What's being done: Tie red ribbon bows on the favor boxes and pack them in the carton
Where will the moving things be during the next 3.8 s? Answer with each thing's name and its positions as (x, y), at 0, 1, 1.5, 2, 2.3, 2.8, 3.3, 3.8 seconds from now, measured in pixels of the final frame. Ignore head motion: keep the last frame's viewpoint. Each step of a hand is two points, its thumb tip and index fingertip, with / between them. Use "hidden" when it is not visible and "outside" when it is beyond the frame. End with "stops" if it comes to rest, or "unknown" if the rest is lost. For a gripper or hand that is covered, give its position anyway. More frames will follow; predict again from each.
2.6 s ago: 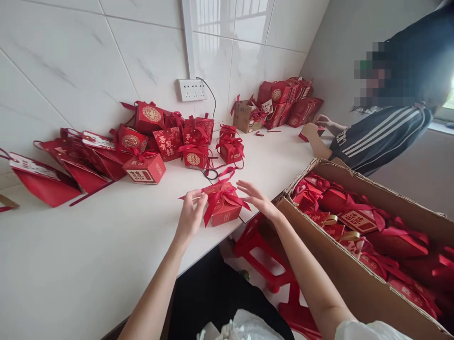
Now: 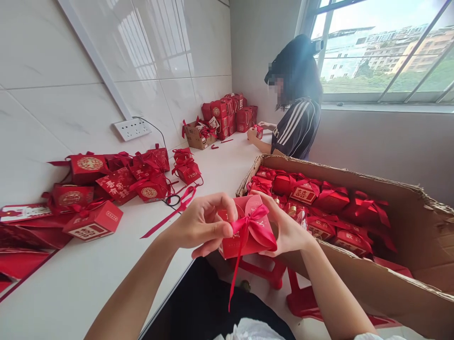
red favor box with ribbon bow: (247, 227) (241, 228) (242, 227) (250, 218) (260, 218) (278, 217) (314, 206) (384, 207)
left hand: (236, 227)/(230, 222) (217, 229)/(214, 226) (217, 216)/(208, 229) (256, 245)/(262, 239) (281, 255)/(290, 248) (229, 197)/(227, 200) (264, 217)/(267, 207) (262, 220)/(266, 210)
right hand: (257, 254)/(251, 192) (254, 256)/(248, 194) (255, 254)/(253, 195) (257, 242)/(273, 192) (266, 243)/(286, 193) (281, 242)/(308, 190) (348, 203)/(306, 202) (381, 214)/(414, 198)

